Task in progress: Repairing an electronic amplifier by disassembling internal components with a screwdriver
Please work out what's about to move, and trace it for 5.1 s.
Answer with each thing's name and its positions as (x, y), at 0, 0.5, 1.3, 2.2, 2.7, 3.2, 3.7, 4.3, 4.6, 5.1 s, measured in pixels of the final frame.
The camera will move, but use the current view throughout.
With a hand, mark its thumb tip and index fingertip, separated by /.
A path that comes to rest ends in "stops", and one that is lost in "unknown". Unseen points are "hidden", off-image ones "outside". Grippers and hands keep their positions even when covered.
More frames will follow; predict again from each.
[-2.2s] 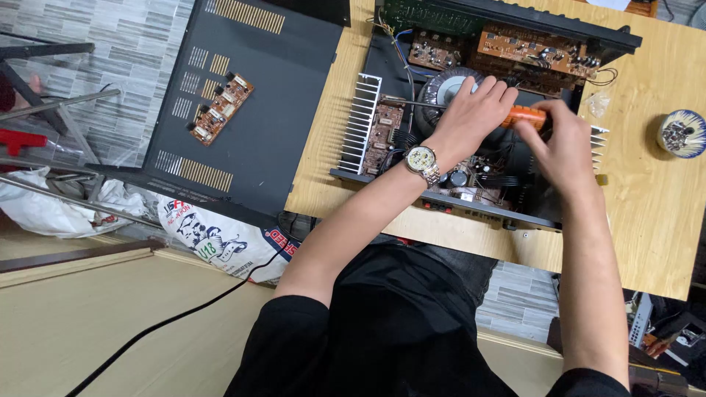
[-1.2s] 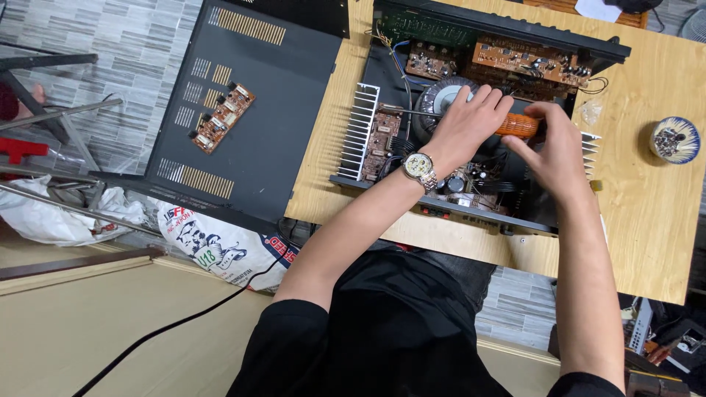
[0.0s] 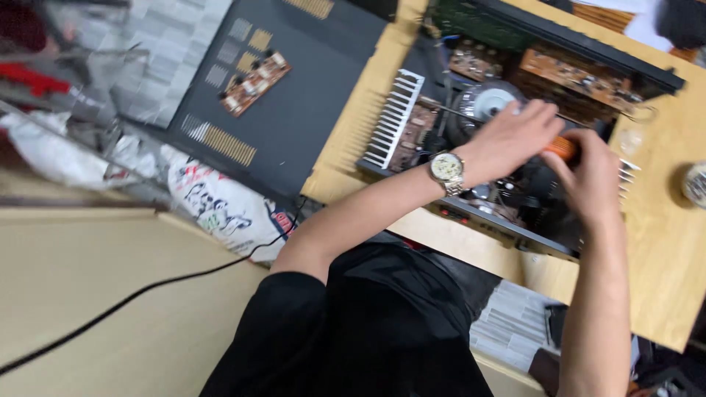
orange-handled screwdriver: (557, 146) (529, 140) (529, 136) (531, 143) (528, 149) (534, 183) (544, 182) (553, 186) stops
left hand: (521, 143)/(553, 132) (334, 50)/(318, 47) (252, 175)/(242, 152) (241, 166)/(238, 156) (240, 165)/(238, 155) (238, 168)/(240, 159) (243, 171)/(240, 155) (251, 170)/(241, 155) stops
right hand: (541, 153)/(561, 137) (539, 156)/(555, 135) (538, 151)/(554, 132) (529, 162)/(550, 135) (527, 167)/(547, 143) (534, 199)/(552, 178) (545, 198)/(562, 181) (553, 199)/(571, 184) stops

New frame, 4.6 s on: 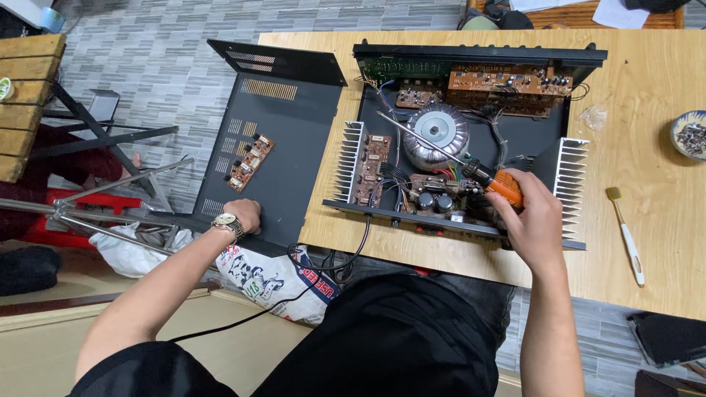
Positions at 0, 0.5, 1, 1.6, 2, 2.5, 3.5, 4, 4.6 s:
orange-handled screwdriver: (487, 179) (487, 178) (483, 178) (482, 177) (485, 177) (485, 177) (497, 170) (501, 168) (499, 182)
small metal screw: hidden hidden hidden hidden hidden hidden hidden (393, 80) (392, 98)
left hand: (259, 230)/(250, 219) (258, 229)/(250, 219) (269, 183)/(260, 170) (288, 158)/(287, 156) (285, 168)/(288, 169) (277, 165)/(279, 171) (374, 63)/(379, 55) (389, 76)/(391, 70) (390, 94)/(391, 90)
right hand: (490, 191)/(502, 173) (491, 192)/(503, 173) (489, 189)/(499, 174) (489, 189)/(498, 175) (490, 188)/(500, 174) (491, 189)/(500, 175) (502, 183)/(511, 170) (507, 182)/(516, 169) (500, 192)/(507, 181)

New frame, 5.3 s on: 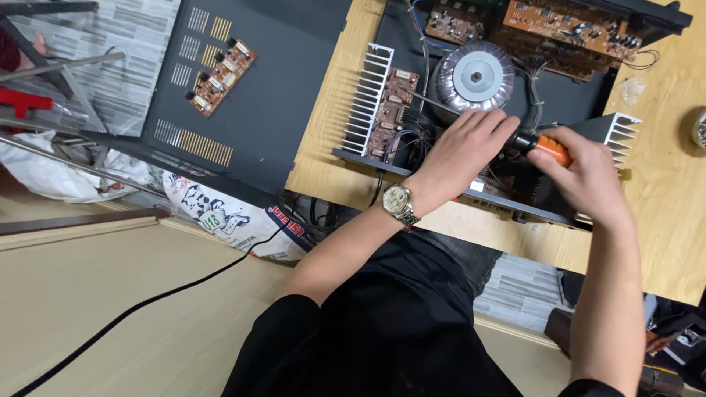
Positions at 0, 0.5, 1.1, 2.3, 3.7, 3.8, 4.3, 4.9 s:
orange-handled screwdriver: (529, 142) (520, 132) (515, 129) (523, 128) (522, 134) stops
left hand: (489, 143)/(513, 126) (476, 140)/(498, 126) (474, 128)/(491, 116) (491, 127)/(507, 117) (495, 128)/(506, 121) (499, 128)/(505, 122) (490, 132)/(505, 122) (489, 132)/(506, 121)
right hand: (531, 153)/(538, 143) (521, 143)/(526, 136) (511, 146)/(525, 121) (523, 146)/(550, 116) (511, 150)/(543, 120) (516, 147)/(539, 128) (512, 150)/(538, 123) (510, 154)/(535, 126)

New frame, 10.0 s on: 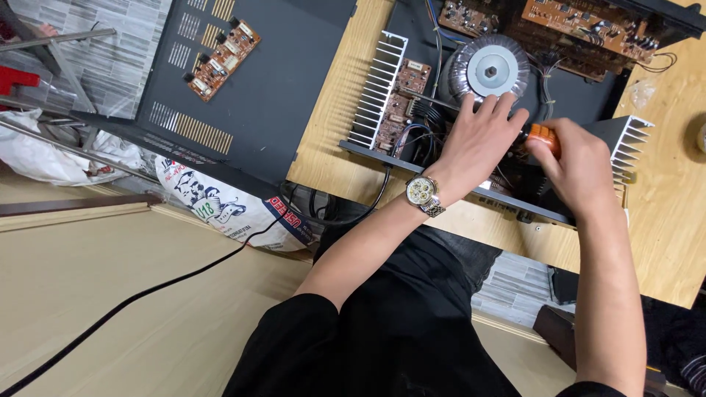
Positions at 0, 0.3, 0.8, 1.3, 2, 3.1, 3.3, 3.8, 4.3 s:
left hand: (508, 127)/(514, 121) (504, 127)/(515, 121) (506, 130)/(518, 115) (507, 126)/(516, 117) (508, 133)/(523, 116) (506, 138)/(523, 124) (507, 136)/(523, 124) (502, 143)/(524, 120) (501, 130)/(520, 117)
right hand: (531, 142)/(541, 130) (531, 140)/(545, 130) (511, 158)/(552, 116) (521, 150)/(556, 119) (519, 156)/(554, 121) (521, 159)/(554, 124) (532, 147)/(548, 133) (517, 157)/(546, 119) (523, 153)/(553, 122)

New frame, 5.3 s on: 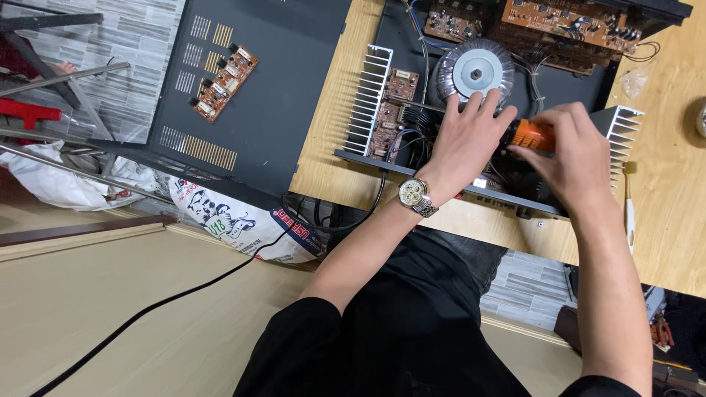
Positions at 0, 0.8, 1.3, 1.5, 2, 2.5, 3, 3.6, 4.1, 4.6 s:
right hand: (511, 147)/(539, 117) (523, 140)/(538, 126) (503, 159)/(540, 115) (523, 139)/(537, 125) (504, 154)/(536, 110) (513, 149)/(539, 121) (522, 137)/(535, 131) (509, 152)/(536, 116) (522, 141)/(536, 118) (514, 153)/(532, 114)

